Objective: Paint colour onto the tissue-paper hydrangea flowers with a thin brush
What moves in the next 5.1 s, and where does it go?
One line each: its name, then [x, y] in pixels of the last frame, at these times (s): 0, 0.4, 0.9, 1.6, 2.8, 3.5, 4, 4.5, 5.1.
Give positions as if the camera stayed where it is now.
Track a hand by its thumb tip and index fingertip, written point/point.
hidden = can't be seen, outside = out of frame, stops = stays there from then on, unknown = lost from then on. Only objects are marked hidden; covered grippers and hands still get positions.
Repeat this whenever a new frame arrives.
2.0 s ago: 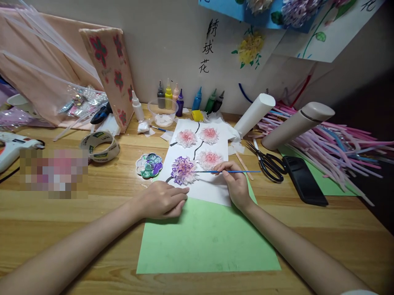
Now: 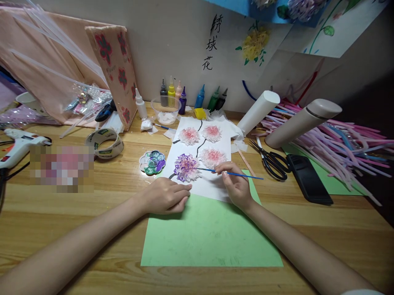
thin blue paintbrush: [230, 173] [234, 174] [234, 173] [233, 173] [173, 158] [220, 168] [223, 178] [221, 174] [222, 174]
left hand: [185, 197]/[188, 197] [185, 197]/[188, 197] [185, 197]/[188, 196] [185, 197]/[188, 197] [187, 202]/[179, 201] [185, 200]/[184, 199] [184, 198]/[188, 197] stops
right hand: [224, 172]/[217, 173] [226, 172]/[219, 174] [226, 171]/[219, 173] [227, 172]/[221, 174] [166, 159]/[165, 165] [218, 167]/[208, 164] [217, 176]/[210, 175] [215, 173]/[209, 172] [217, 172]/[210, 172]

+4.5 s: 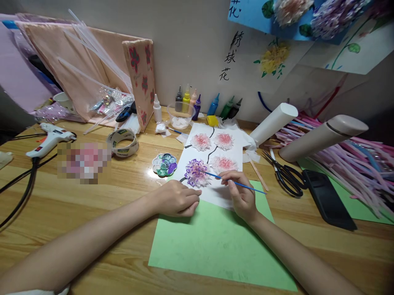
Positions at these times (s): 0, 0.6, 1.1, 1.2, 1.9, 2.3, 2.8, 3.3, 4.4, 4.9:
thin blue paintbrush: [234, 182] [235, 182] [237, 187] [239, 181] [214, 158] [216, 154] [215, 154] [215, 156] [202, 163] [197, 165]
right hand: [228, 181]/[221, 179] [230, 180]/[223, 180] [232, 183]/[221, 183] [233, 177]/[221, 179] [209, 156]/[204, 169] [213, 150]/[206, 162] [211, 151]/[204, 163] [212, 152]/[206, 166] [200, 162]/[193, 167] [192, 165]/[185, 168]

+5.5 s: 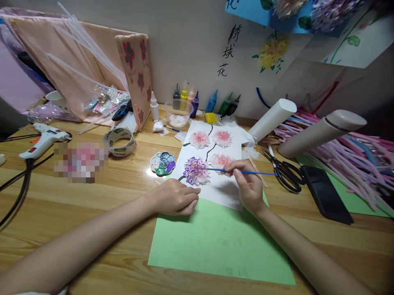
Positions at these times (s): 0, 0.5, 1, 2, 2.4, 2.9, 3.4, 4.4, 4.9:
thin blue paintbrush: [240, 171] [240, 183] [236, 181] [245, 185] [245, 183] [243, 183] [243, 185] [198, 164] [250, 188]
right hand: [235, 168]/[227, 170] [236, 179]/[228, 182] [236, 181]/[227, 183] [241, 182]/[232, 186] [241, 181]/[231, 186] [241, 182]/[231, 185] [237, 183]/[228, 186] [194, 164]/[187, 167] [240, 185]/[232, 187]

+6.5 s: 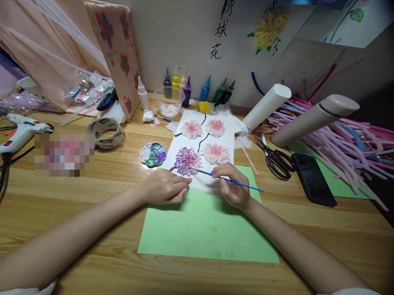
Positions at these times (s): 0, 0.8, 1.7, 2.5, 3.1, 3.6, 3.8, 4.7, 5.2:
thin blue paintbrush: [228, 180] [234, 178] [230, 178] [177, 155] [230, 176] [224, 180] [223, 181] [229, 183] [227, 182]
left hand: [185, 189]/[188, 189] [185, 189]/[188, 189] [185, 190]/[188, 189] [185, 191]/[179, 193] [183, 190]/[184, 187] stops
right hand: [220, 178]/[213, 179] [222, 175]/[215, 177] [222, 174]/[214, 176] [171, 155]/[168, 159] [219, 173]/[212, 173] [216, 178]/[209, 180] [214, 178]/[207, 180] [219, 180]/[213, 183] [217, 180]/[211, 183]

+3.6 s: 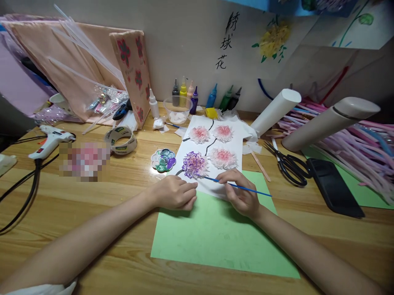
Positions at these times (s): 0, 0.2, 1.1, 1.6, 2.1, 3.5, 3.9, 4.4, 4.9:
thin blue paintbrush: [236, 186] [235, 186] [241, 188] [239, 187] [240, 189] [185, 160] [199, 162] [232, 187] [236, 188]
right hand: [227, 183]/[220, 186] [225, 184]/[218, 185] [231, 186]/[224, 189] [228, 185]/[222, 188] [228, 185]/[222, 188] [181, 159]/[178, 166] [194, 163]/[188, 166] [223, 184]/[215, 186] [224, 184]/[217, 187]

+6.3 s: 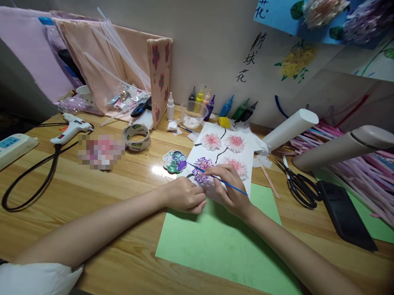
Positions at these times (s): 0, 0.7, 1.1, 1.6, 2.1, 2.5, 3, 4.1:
thin blue paintbrush: [217, 178] [243, 180] [253, 186] [253, 183] [252, 185] [248, 191] [254, 196] [203, 164]
right hand: [216, 179]/[205, 176] [236, 178]/[228, 176] [248, 183]/[242, 185] [247, 182]/[240, 182] [246, 183]/[239, 183] [241, 189]/[234, 188] [245, 192]/[236, 191] [198, 165]/[194, 169]

